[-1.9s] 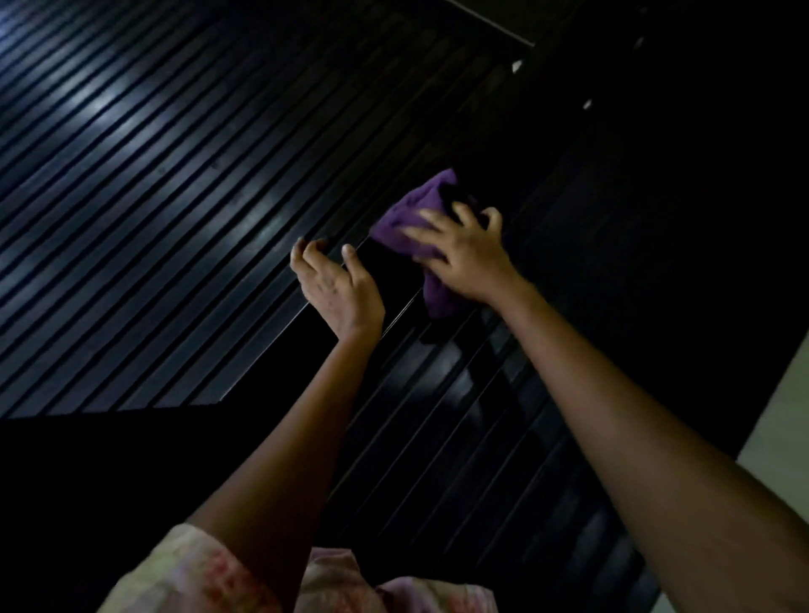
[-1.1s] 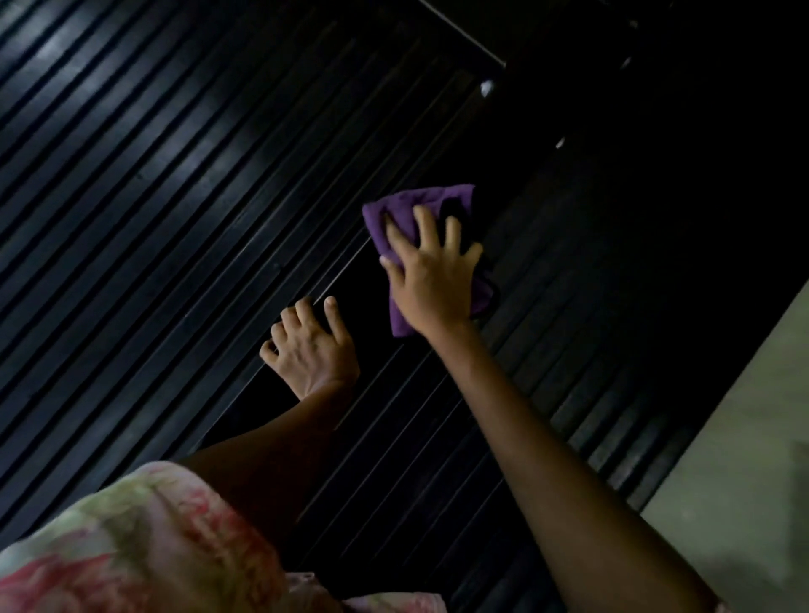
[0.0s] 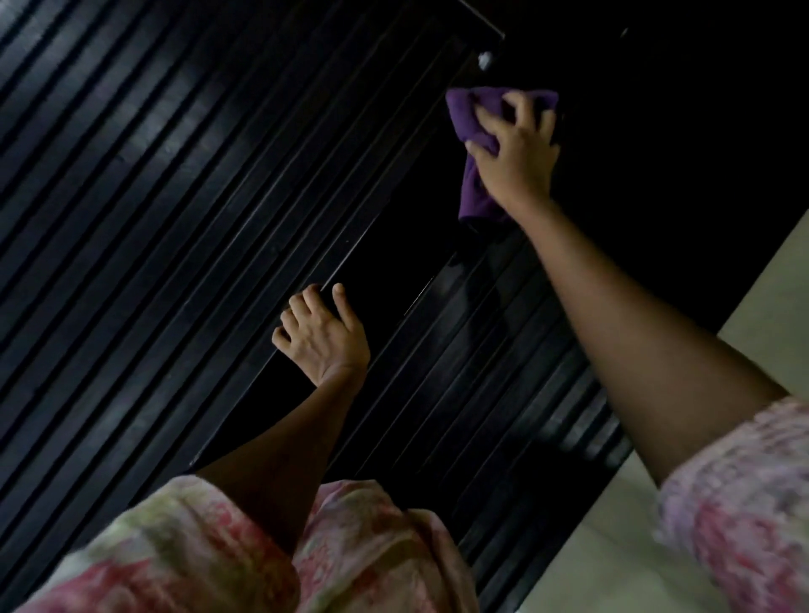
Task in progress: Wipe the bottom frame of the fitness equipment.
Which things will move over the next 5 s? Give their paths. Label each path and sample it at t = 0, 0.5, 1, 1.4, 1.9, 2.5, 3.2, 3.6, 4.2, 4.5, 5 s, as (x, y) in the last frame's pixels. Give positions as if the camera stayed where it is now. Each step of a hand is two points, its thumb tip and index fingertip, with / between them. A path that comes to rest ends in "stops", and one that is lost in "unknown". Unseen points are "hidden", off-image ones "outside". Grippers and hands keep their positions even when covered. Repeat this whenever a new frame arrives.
purple cleaning cloth: (496, 139) (498, 143) (506, 124) (546, 66) (609, 41) (593, 35) (521, 20) outside outside outside (526, 60)
left hand: (334, 286)/(313, 294) (418, 153)/(399, 157) (431, 157)/(412, 175) (428, 157)/(411, 178) (430, 156)/(412, 173) stops
right hand: (471, 145)/(474, 110) (459, 145)/(471, 130) (480, 145)/(477, 118) (511, 64)/(524, 26) (606, 33)/(634, 9) outside (482, 52)/(498, 5) outside outside (440, 12)/outside (515, 76)/(518, 30)

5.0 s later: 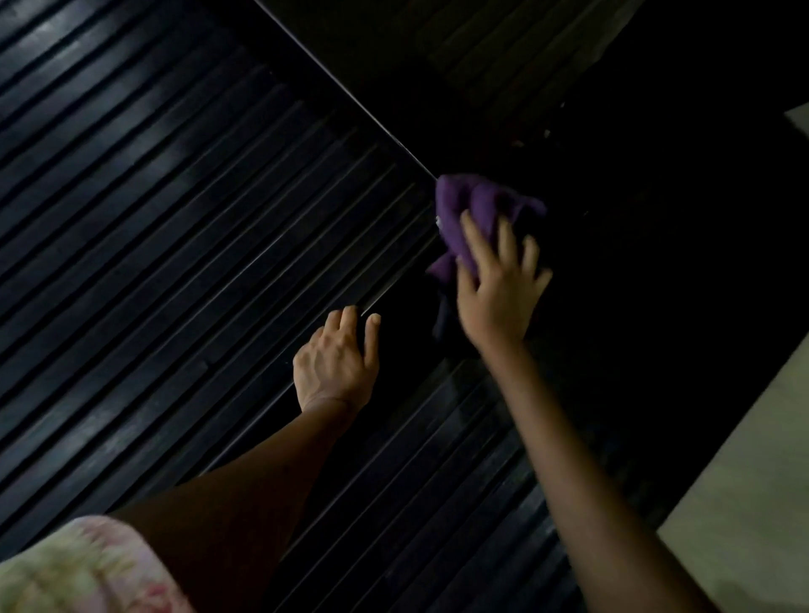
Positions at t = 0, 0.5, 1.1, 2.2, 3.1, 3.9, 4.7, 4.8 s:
purple cleaning cloth: (480, 234) (465, 233) (468, 233) (467, 229) (194, 503) (298, 433) outside outside
left hand: (372, 315)/(357, 319) (370, 314)/(356, 317) (371, 317)/(355, 321) (371, 313)/(353, 318) outside/(55, 602) outside outside outside
right hand: (467, 249)/(475, 205) (426, 249)/(445, 222) (440, 251)/(464, 229) (437, 250)/(461, 225) (166, 561)/(146, 505) (297, 485)/(280, 427) outside outside

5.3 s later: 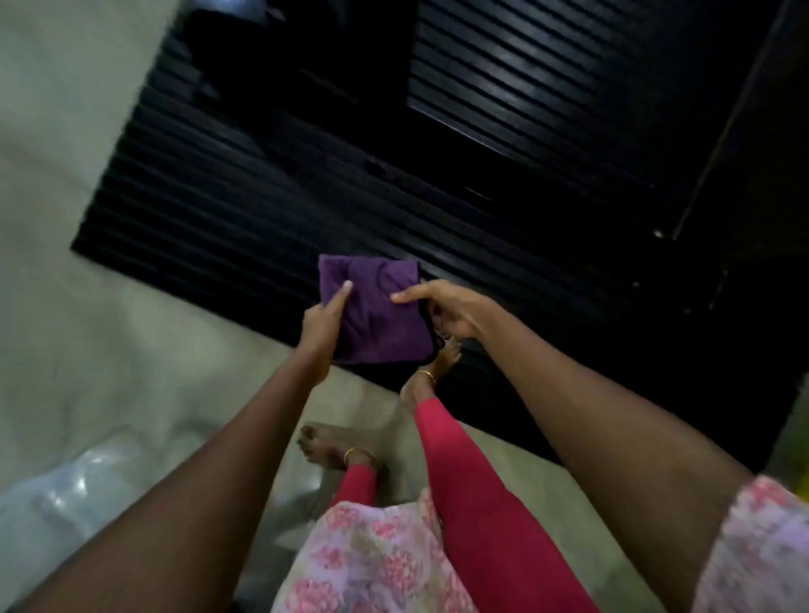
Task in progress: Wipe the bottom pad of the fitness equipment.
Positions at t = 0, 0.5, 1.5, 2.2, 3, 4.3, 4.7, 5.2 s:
purple cleaning cloth: (377, 310) (120, 446) hidden hidden hidden hidden hidden hidden
left hand: (352, 284)/(355, 293) (44, 439)/(90, 442) unknown
right hand: (387, 303)/(384, 301) (111, 433)/(150, 398) unknown

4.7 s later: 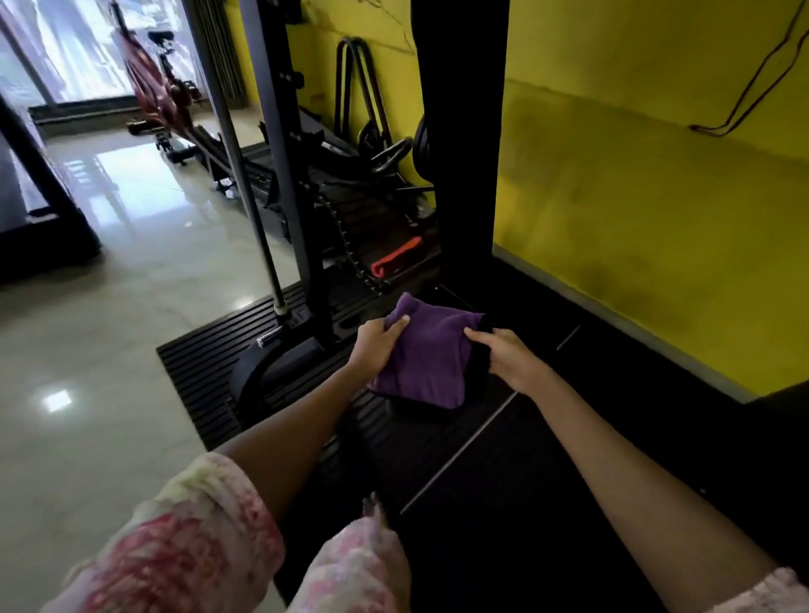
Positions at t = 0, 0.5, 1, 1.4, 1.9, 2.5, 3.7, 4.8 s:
purple cleaning cloth: (430, 353) (416, 268) (392, 268) (379, 302) (344, 329) (339, 331) (352, 330) (291, 361)
left hand: (406, 322)/(400, 343) (395, 253)/(399, 268) (375, 265)/(379, 268) (374, 311)/(369, 306) (340, 338)/(334, 337) (333, 334)/(314, 341) (339, 341)/(318, 341) (279, 380)/(265, 378)
right hand: (460, 337)/(456, 334) (433, 246)/(431, 248) (399, 252)/(398, 255) (386, 296)/(382, 294) (346, 317)/(348, 309) (330, 335)/(323, 329) (350, 339)/(339, 335) (281, 374)/(272, 363)

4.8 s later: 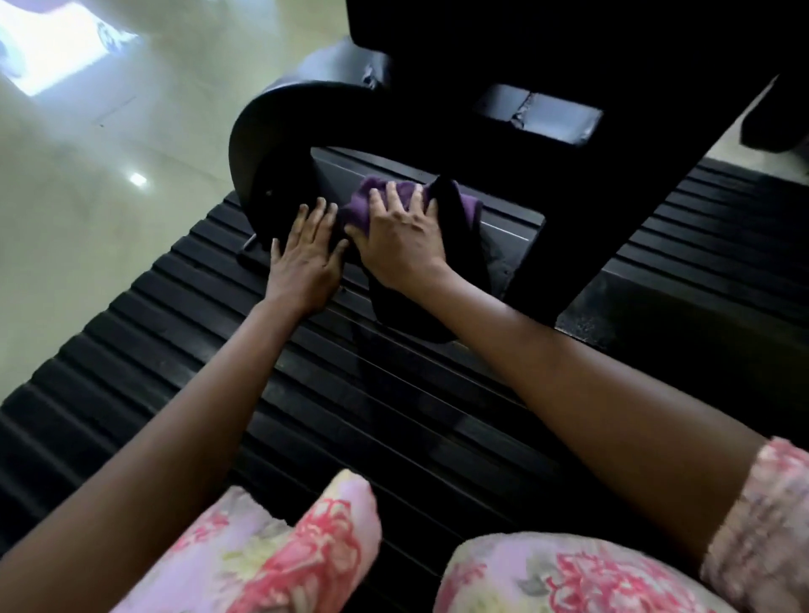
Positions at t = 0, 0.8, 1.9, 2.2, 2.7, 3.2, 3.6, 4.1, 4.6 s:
purple cleaning cloth: (417, 234) (364, 201) (554, 386) (696, 281) (667, 318) outside (769, 363) outside outside
left hand: (341, 237)/(329, 199) (291, 202)/(263, 190) (453, 288)/(450, 243) (507, 320)/(500, 258) (607, 336)/(562, 332) (699, 351)/(661, 287) (672, 337)/(643, 293) (753, 312)/(708, 286) outside
right hand: (351, 226)/(379, 186) (292, 203)/(295, 177) (558, 386)/(529, 372) (657, 295)/(674, 244) (612, 310)/(589, 262) outside (690, 352)/(687, 319) outside outside

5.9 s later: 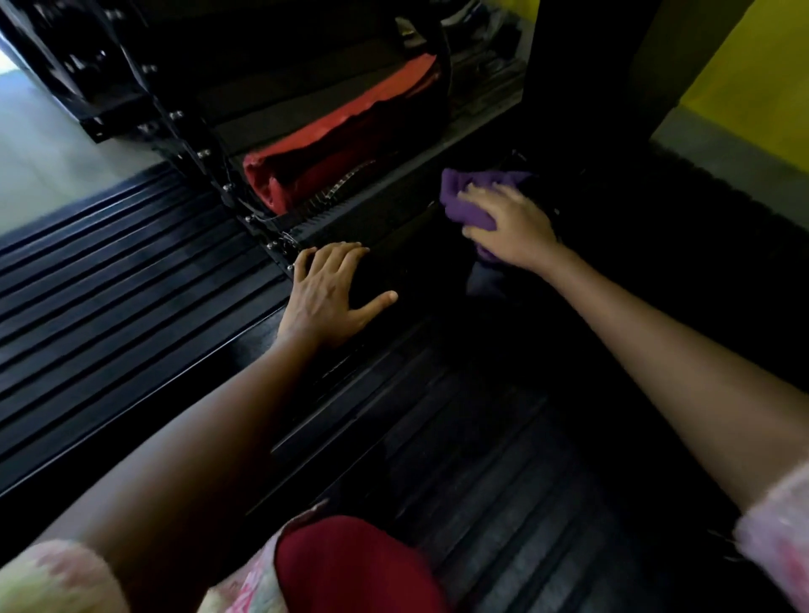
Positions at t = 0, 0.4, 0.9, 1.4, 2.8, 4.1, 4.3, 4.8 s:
purple cleaning cloth: (490, 212) (533, 199) (526, 233) (569, 271) (797, 430) outside outside outside
left hand: (395, 291)/(364, 248) (397, 289)/(365, 247) (397, 291)/(364, 247) (397, 293)/(362, 247) (619, 304)/(605, 261) (786, 480)/(781, 408) (784, 478)/(780, 407) (771, 457)/(765, 402)
right hand: (466, 233)/(464, 195) (499, 192)/(521, 164) (499, 243)/(503, 205) (536, 293)/(540, 251) (750, 435)/(752, 385) outside outside outside

